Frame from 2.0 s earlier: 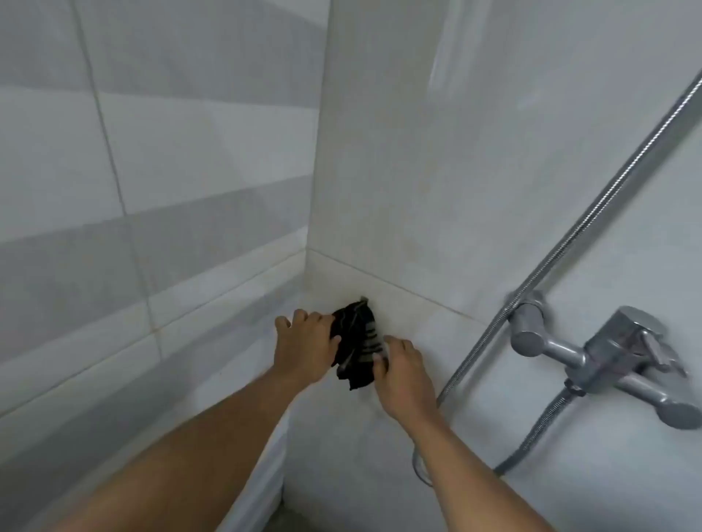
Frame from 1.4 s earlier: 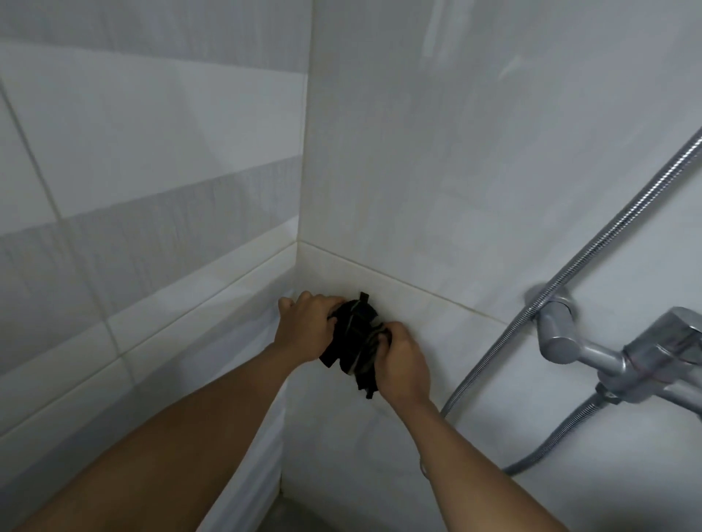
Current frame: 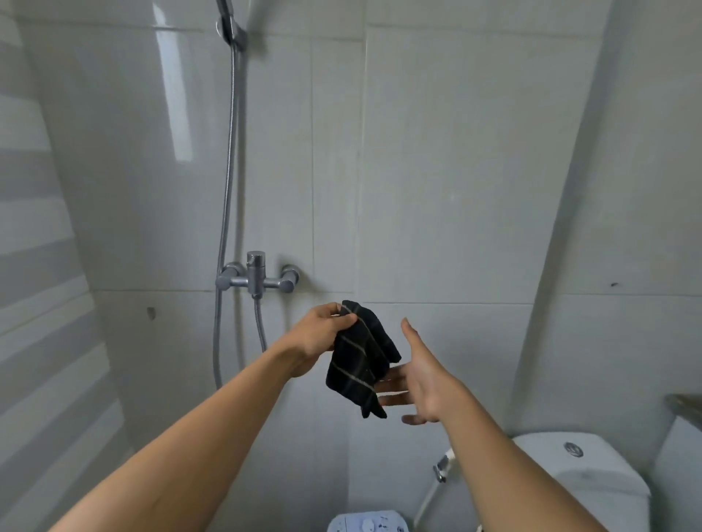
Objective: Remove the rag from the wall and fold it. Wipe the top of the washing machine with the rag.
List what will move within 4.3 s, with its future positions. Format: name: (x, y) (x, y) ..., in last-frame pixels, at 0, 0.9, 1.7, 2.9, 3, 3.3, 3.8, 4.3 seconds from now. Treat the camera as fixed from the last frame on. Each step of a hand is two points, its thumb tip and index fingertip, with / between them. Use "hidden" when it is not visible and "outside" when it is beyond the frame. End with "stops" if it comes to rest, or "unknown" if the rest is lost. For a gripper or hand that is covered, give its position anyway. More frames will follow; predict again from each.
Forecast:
black plaid rag: (361, 356) (372, 320) (371, 315) (375, 333) (378, 342) (395, 364) (402, 433) (384, 528)
left hand: (353, 319)/(356, 323) (351, 307)/(351, 285) (342, 295)/(329, 288) (371, 330)/(364, 321) (382, 345)/(375, 332) (390, 362)/(400, 359) (373, 417)/(376, 408) (347, 524)/(343, 500)
right hand: (403, 320)/(370, 380) (395, 305)/(389, 297) (394, 306)/(417, 285) (398, 321)/(379, 328) (407, 325)/(375, 324) (405, 341)/(386, 349) (403, 426)/(403, 403) outside/(380, 509)

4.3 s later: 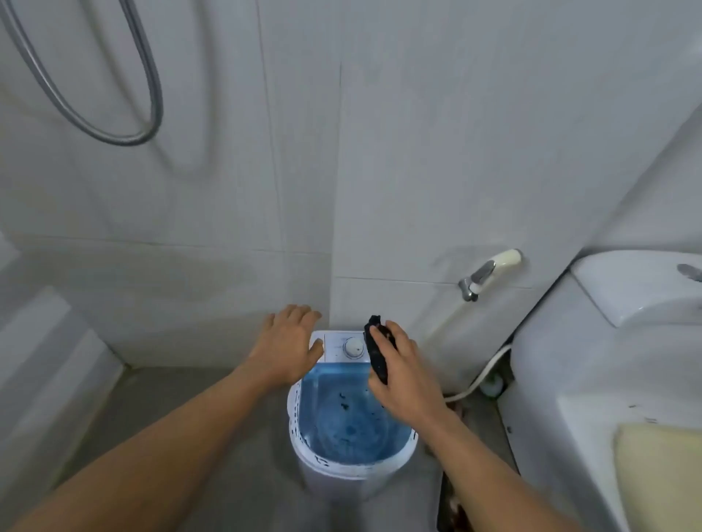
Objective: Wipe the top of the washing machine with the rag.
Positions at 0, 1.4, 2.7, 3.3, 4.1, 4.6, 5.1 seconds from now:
black plaid rag: (377, 348) (315, 362) (321, 339) (314, 343) (326, 342) (343, 369) (370, 357)
left hand: (320, 339)/(317, 311) (315, 369)/(297, 333) (317, 391)/(291, 329) (317, 391)/(291, 327) (317, 392)/(288, 327) (319, 392)/(313, 322) (318, 392)/(312, 323)
right hand: (370, 371)/(374, 324) (321, 376)/(308, 348) (320, 351)/(324, 326) (312, 361)/(304, 346) (320, 358)/(319, 335) (347, 383)/(337, 364) (378, 355)/(373, 338)

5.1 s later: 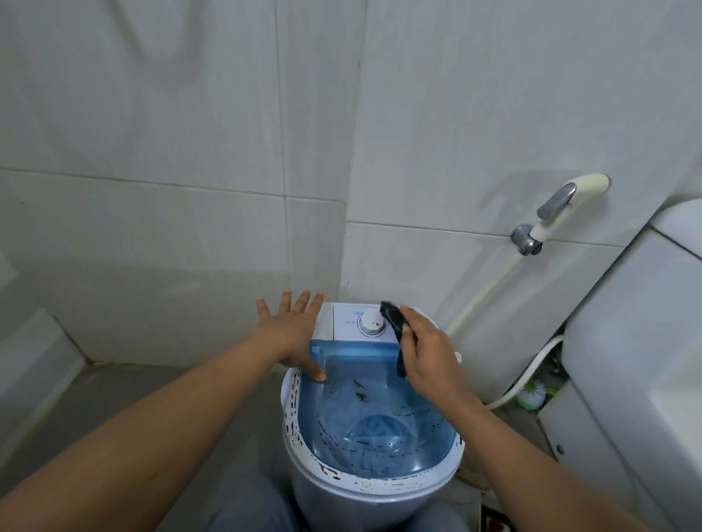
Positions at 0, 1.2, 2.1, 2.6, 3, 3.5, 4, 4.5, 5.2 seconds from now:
black plaid rag: (396, 329) (396, 318) (385, 313) (415, 323) (422, 337) (437, 372) (446, 407) (455, 362) (438, 339)
right hand: (408, 325)/(400, 305) (402, 325)/(403, 302) (394, 319)/(386, 298) (423, 329)/(418, 311) (428, 345)/(426, 326) (430, 382)/(446, 354) (422, 421)/(455, 384) (468, 368)/(453, 345) (439, 348)/(436, 341)

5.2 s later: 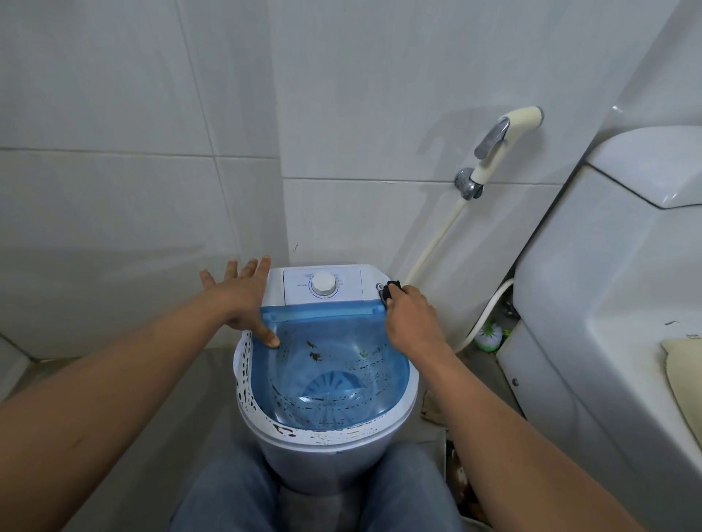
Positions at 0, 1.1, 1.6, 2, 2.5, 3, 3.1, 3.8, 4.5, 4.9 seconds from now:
black plaid rag: (392, 293) hidden hidden (406, 360) (382, 388) (343, 401) (333, 386) (283, 424) (275, 413) (259, 401)
left hand: (277, 347)/(263, 255) (277, 346)/(262, 255) (277, 348)/(261, 255) (278, 347)/(258, 256) (277, 346)/(258, 254) (278, 346)/(253, 256) (278, 347)/(251, 258) (278, 345)/(252, 259) (209, 381)/(222, 326) (201, 413)/(214, 347)
right hand: (392, 301)/(390, 295) (377, 305)/(375, 281) (377, 341)/(387, 310) (358, 390)/(364, 346) (326, 435)/(326, 381) (262, 422)/(281, 364) (271, 423)/(280, 360) (259, 436)/(278, 375) (245, 450)/(242, 398) (224, 414)/(232, 366)

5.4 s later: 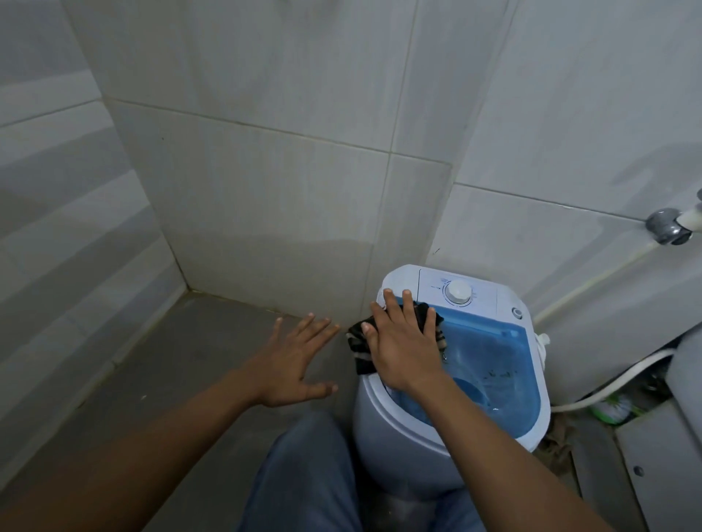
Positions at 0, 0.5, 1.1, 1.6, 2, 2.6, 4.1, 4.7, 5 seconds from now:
black plaid rag: (389, 339) (399, 302) (404, 291) (421, 316) (425, 332) (431, 367) (430, 313) (392, 295) (418, 271)
left hand: (337, 383)/(336, 320) (343, 379)/(339, 315) (369, 382)/(367, 328) (373, 389)/(368, 329) (373, 391)/(367, 330) stops
right hand: (367, 321)/(373, 300) (376, 288)/(379, 270) (376, 292)/(373, 276) (386, 322)/(386, 295) (381, 333)/(386, 312) (407, 393)/(386, 369) (444, 316)/(443, 303) (405, 300)/(384, 277) (414, 274)/(406, 259)

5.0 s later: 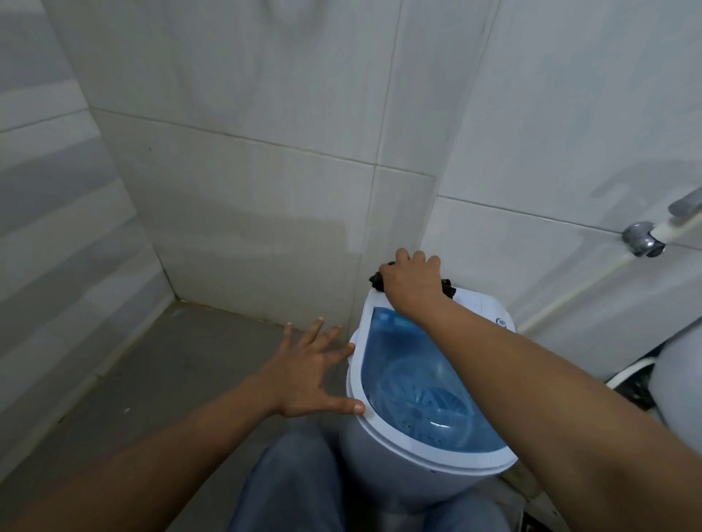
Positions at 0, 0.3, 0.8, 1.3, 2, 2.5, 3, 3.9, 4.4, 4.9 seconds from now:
black plaid rag: (404, 282) (374, 302) (406, 265) (374, 291) (381, 311) (380, 278) (367, 370) (512, 365) (373, 373) (412, 394)
left hand: (361, 405)/(353, 338) (361, 408)/(354, 338) (363, 406)/(355, 338) (363, 407)/(353, 339) (361, 405)/(357, 337) (362, 406)/(354, 337) (363, 416)/(354, 337) (364, 427)/(354, 338) stops
right hand: (399, 285)/(392, 270) (390, 301)/(367, 282) (422, 278)/(412, 251) (389, 298)/(376, 281) (403, 313)/(374, 291) (398, 286)/(385, 264) (367, 392)/(365, 348) (517, 365)/(510, 330) (387, 387)/(366, 370) (424, 393)/(394, 398)

